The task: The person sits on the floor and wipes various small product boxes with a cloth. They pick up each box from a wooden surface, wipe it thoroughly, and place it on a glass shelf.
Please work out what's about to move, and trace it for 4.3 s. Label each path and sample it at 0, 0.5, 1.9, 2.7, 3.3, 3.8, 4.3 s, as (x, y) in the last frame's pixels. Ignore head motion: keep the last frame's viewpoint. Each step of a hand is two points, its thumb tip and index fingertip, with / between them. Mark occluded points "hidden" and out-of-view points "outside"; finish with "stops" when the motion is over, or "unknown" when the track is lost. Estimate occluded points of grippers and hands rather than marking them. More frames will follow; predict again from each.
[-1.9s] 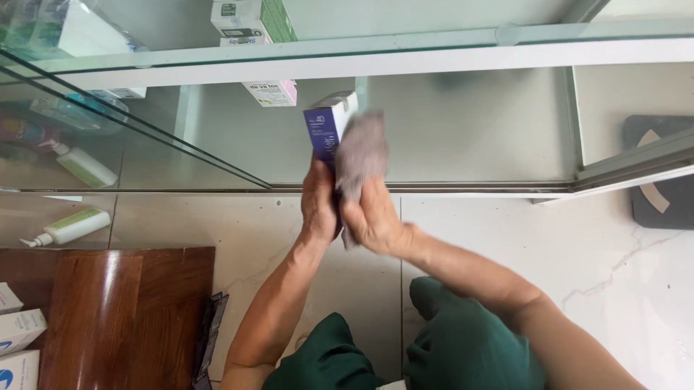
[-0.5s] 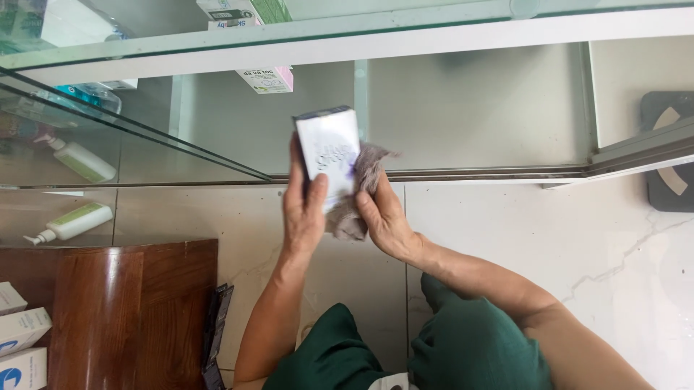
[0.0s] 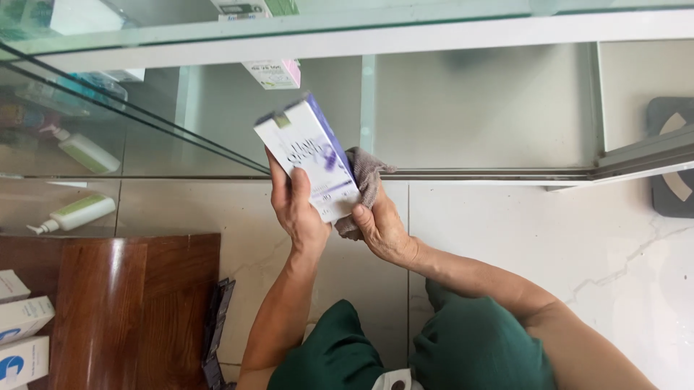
gray-brown cloth: (365, 184) (352, 111) (338, 155) (357, 197) (374, 201) (375, 196) (372, 183)
purple and white Hair Green box: (309, 159) (343, 174) (299, 174) (267, 101) (251, 81) (262, 88) (262, 88)
left hand: (297, 168)/(273, 137) (328, 176)/(326, 147) (274, 170)/(277, 139) (293, 99)/(212, 92) (288, 87)/(210, 84) (51, 313)/outside (37, 372)/outside
right hand: (353, 205)/(357, 162) (353, 140)/(347, 107) (351, 167)/(329, 153) (372, 177)/(352, 188) (389, 177)/(370, 186) (387, 168)/(371, 179) (382, 162)/(371, 169)

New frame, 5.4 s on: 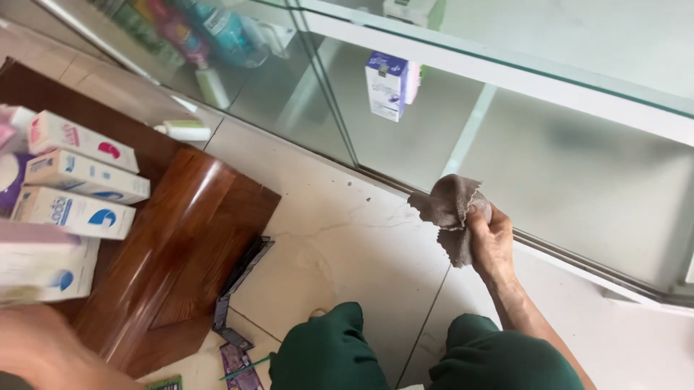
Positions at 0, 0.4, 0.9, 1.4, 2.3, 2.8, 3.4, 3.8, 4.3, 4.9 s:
gray-brown cloth: (452, 214) (461, 198) (461, 136) (453, 176) (481, 144) (431, 155) (461, 225) (469, 167) (463, 199) (457, 165)
pink and white SkinBaby box: (271, 188) (396, 171) (423, 207) (440, 141) (445, 218) (438, 232) (438, 198) (445, 177) (460, 158) (452, 206)
right hand: (472, 207)/(460, 204) (471, 220)/(480, 198) (432, 182)/(443, 148) (430, 220)/(447, 184) (479, 173)/(486, 148) (459, 176)/(453, 173) (445, 242)/(452, 216) (486, 180)/(485, 151) (459, 199)/(443, 184) (485, 199)/(465, 204)

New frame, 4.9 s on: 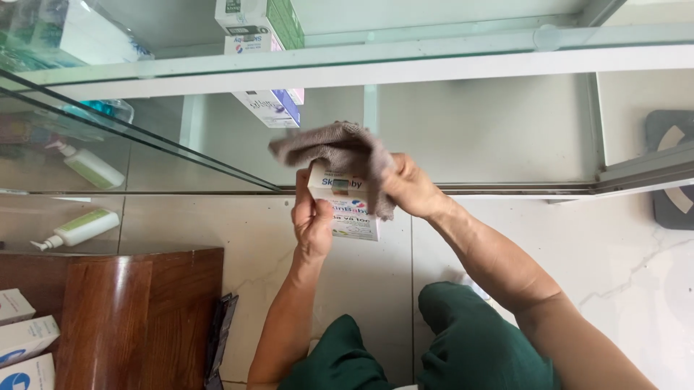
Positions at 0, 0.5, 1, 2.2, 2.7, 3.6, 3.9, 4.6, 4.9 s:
gray-brown cloth: (342, 152) (353, 180) (399, 280) (329, 134) (311, 132) (382, 199) (375, 216) (296, 256) (290, 182)
purple and white Hair Green box: (268, 108) (268, 108) (268, 108) (264, 123) (262, 120) (262, 105) stops
pink and white SkinBaby box: (345, 198) (323, 191) (295, 162) (290, 96) (275, 78) stops
white and blue Ladoi box: (26, 375) (26, 375) (26, 375) (26, 375) (26, 375) (26, 375) outside (264, 224) (352, 243)
left hand: (326, 198)/(321, 164) (306, 203)/(310, 164) (322, 170)/(246, 139) (293, 125)/(240, 124) (288, 118)/(236, 118) (38, 350)/outside outside (224, 239)/(207, 209) (305, 208)/(302, 186)
right hand: (380, 172)/(369, 183) (352, 216)/(338, 201) (388, 274)/(390, 242) (306, 115)/(311, 96) (278, 106)/(290, 100) (376, 186)/(369, 171) (366, 205)/(360, 189) (314, 282)/(302, 235) (319, 217)/(300, 161)

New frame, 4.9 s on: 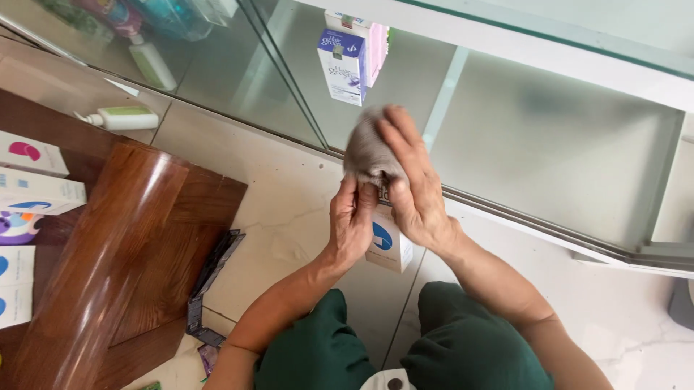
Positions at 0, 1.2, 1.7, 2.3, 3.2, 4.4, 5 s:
gray-brown cloth: (372, 149) (391, 166) (411, 116) (405, 187) (397, 206) (467, 155) (507, 183)
white and blue Ladoi box: (387, 233) (364, 161) (410, 185) (375, 169) (395, 172) (438, 163) (438, 7)
left hand: (364, 182)/(368, 160) (375, 160)/(348, 100) (421, 190)/(405, 149) (369, 160)/(367, 141) (372, 142)/(389, 115) (447, 188)/(424, 115) (461, 23)/outside
right hand: (389, 193)/(389, 133) (405, 208)/(404, 180) (454, 122)/(431, 108) (417, 195)/(414, 168) (383, 218)/(398, 187) (480, 169)/(453, 166) (542, 162)/(518, 162)

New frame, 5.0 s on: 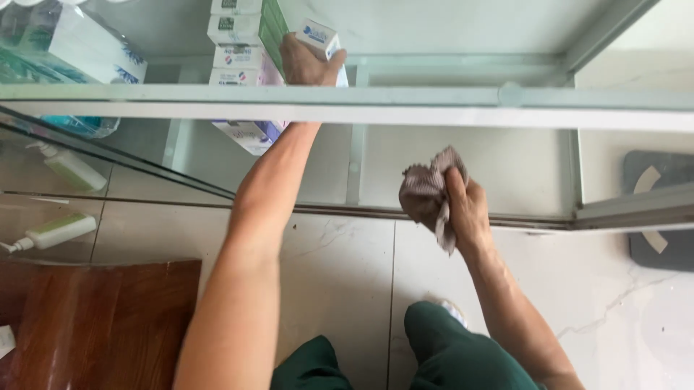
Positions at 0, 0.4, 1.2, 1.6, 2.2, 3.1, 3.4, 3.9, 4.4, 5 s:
gray-brown cloth: (432, 195) (437, 198) (390, 225) (378, 237) (292, 252) (351, 179) (362, 229) (358, 218) (352, 195) (354, 182)
white and blue Ladoi box: (321, 46) (304, 27) (289, 52) (289, 52) hidden hidden hidden hidden hidden hidden
white and blue Ladoi box: (5, 341) (5, 341) (5, 341) outside (317, 259) (349, 202) (337, 213) (330, 190) (319, 198) (323, 202)
left hand: (345, 57)/(307, 40) (335, 26)/(286, 21) outside outside (324, 261)/(307, 230) (354, 244)/(330, 208) (353, 249)/(342, 218) (347, 230)/(308, 189) (318, 235)/(302, 191) (314, 234)/(285, 193)
right hand: (453, 170)/(437, 171) (457, 175)/(441, 179) (395, 201)/(387, 202) (382, 212)/(374, 207) (300, 268)/(293, 219) (371, 231)/(356, 196) (377, 223)/(359, 194) (359, 242)/(355, 202) (355, 250)/(348, 201) (340, 250)/(352, 190)

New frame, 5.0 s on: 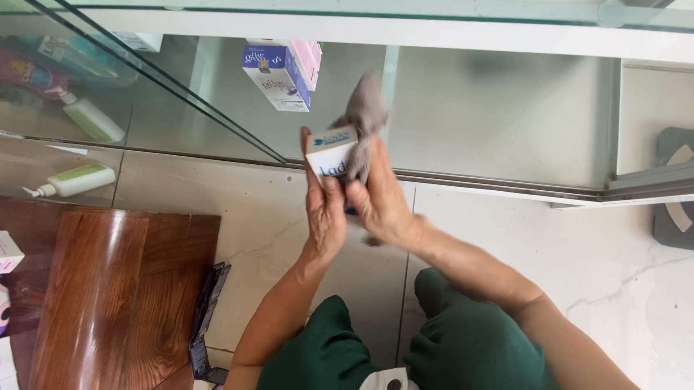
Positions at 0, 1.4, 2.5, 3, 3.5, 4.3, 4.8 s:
gray-brown cloth: (365, 125) (345, 124) (368, 170) (375, 212) (388, 169) (393, 184) (394, 241)
white and blue Ladoi box: (332, 157) (359, 196) (339, 150) (339, 176) (362, 186) (360, 170) (385, 190)
left hand: (322, 177)/(294, 138) (353, 198)/(361, 168) (330, 176)/(335, 156) (313, 173)/(330, 153) (360, 182)/(357, 159) (351, 179)/(344, 151) (373, 203)/(374, 165)
right hand: (347, 194)/(363, 134) (387, 141)/(369, 140) (354, 203)/(353, 173) (391, 227)/(379, 215) (379, 197)/(376, 163) (388, 176)/(384, 159) (391, 196)/(380, 200)

